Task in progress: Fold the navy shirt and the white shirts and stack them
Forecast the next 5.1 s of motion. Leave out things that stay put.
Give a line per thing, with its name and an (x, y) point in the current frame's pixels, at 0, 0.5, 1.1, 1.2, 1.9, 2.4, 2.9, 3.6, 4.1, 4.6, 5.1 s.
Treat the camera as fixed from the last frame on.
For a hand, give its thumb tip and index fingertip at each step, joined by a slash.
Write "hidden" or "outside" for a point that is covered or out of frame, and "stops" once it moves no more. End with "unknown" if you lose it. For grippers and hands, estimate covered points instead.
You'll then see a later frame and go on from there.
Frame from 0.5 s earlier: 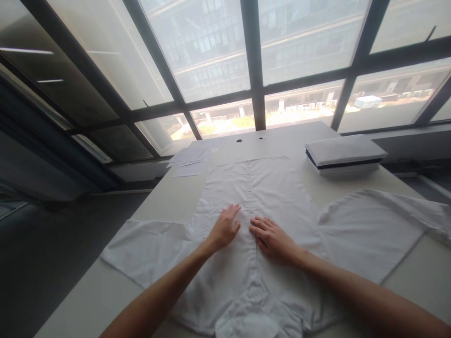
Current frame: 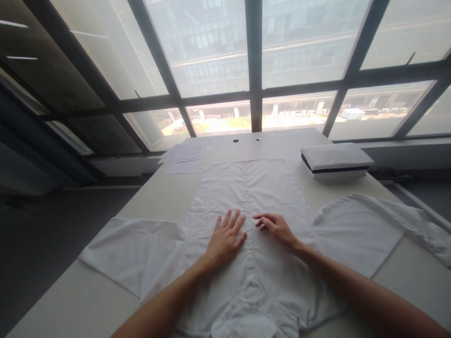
white long-sleeved shirt: (249, 230) (250, 229) (249, 230) (248, 232) (249, 229) (248, 229) (246, 236) (249, 226) (248, 225) (248, 223) (246, 221)
left hand: (245, 234)/(246, 216) (244, 234)/(246, 216) (243, 233)/(245, 216) (243, 233)/(245, 216) (242, 230)/(244, 214) (242, 229)/(244, 215) (257, 262)/(265, 229) (236, 238)/(243, 239) (200, 195)/(203, 191) (208, 168)/(210, 166) (213, 184)/(208, 183)
right hand: (261, 218)/(254, 219) (285, 186)/(274, 185) (300, 163)/(294, 158) (302, 167)/(294, 164) (419, 221)/(421, 219) (431, 235)/(431, 240) (297, 219)/(299, 230) (306, 195)/(301, 200) (301, 194)/(296, 203) (298, 203)/(302, 211) (303, 207)/(300, 209)

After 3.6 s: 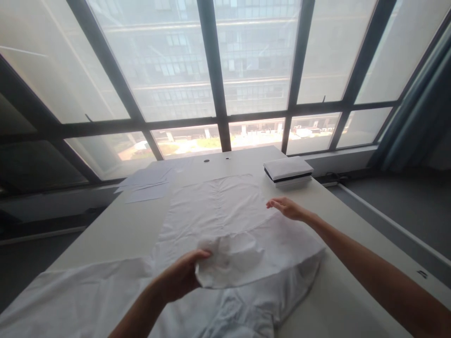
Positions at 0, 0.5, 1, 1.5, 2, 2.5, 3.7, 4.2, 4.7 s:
left hand: (209, 254)/(217, 255) (171, 219)/(174, 216) (179, 191)/(181, 189) (185, 207)/(180, 208) (179, 207)/(177, 208) (198, 218)/(196, 209) (231, 225)/(230, 212) unknown
right hand: (269, 203)/(267, 208) (266, 203)/(265, 212) (266, 212)/(270, 218) (270, 215)/(269, 216) (265, 243)/(264, 226) (265, 243)/(264, 226) (247, 236)/(247, 220) (259, 222)/(259, 208) (261, 219)/(262, 206)

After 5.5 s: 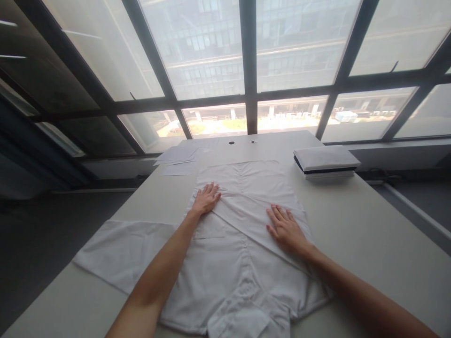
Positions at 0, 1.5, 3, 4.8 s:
white long-sleeved shirt: (244, 225) (245, 227) (246, 233) (248, 235)
left hand: (221, 193)/(218, 185) (229, 198)/(225, 188) (75, 243)/(81, 234) (182, 243)/(188, 235)
right hand: (269, 226)/(268, 210) (271, 220)/(271, 206) (274, 222)/(274, 209) (279, 186)/(284, 181)

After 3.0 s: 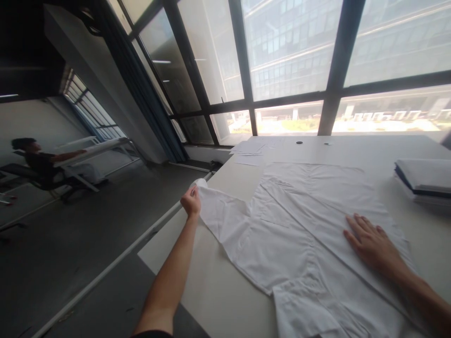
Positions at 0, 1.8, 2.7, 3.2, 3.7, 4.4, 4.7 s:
left hand: (196, 188)/(197, 184) (253, 213)/(258, 209) (258, 253)/(268, 237) (248, 265)/(254, 261) (236, 263)/(235, 269) (250, 200)/(253, 198) (267, 215)/(274, 208)
right hand: (348, 232)/(348, 218) (364, 194)/(372, 191) (359, 182)/(365, 176) unknown

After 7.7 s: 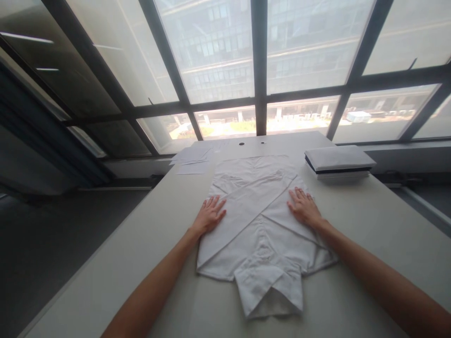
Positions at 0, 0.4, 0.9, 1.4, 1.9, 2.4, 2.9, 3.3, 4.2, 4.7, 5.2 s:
left hand: (225, 211)/(225, 200) (233, 229)/(235, 215) (231, 289)/(256, 274) (242, 252)/(242, 243) (265, 257)/(273, 237) (261, 269)/(258, 236) (258, 270)/(254, 237) (257, 271)/(255, 236) (260, 245)/(265, 224) (263, 245)/(263, 225) unknown
right hand: (289, 202)/(291, 190) (284, 221)/(283, 207) (315, 283)/(287, 270) (294, 245)/(290, 242) (274, 252)/(263, 233) (275, 274)/(272, 242) (275, 270)/(271, 241) (276, 265)/(271, 241) (270, 245)/(262, 224) (266, 240)/(259, 233) (318, 207)/(304, 202)

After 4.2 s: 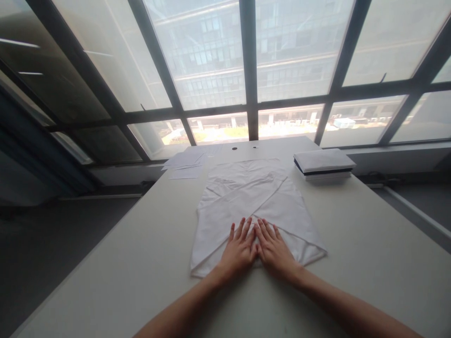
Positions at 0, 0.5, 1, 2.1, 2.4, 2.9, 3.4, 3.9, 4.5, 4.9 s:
right hand: (262, 244)/(255, 224) (258, 238)/(251, 232) (307, 206)/(294, 201) (260, 239)/(251, 221) (260, 239)/(253, 221) (259, 240)/(254, 221) (259, 240)/(254, 221) (258, 238)/(247, 220) (266, 225)/(261, 219) (255, 235)/(249, 224)

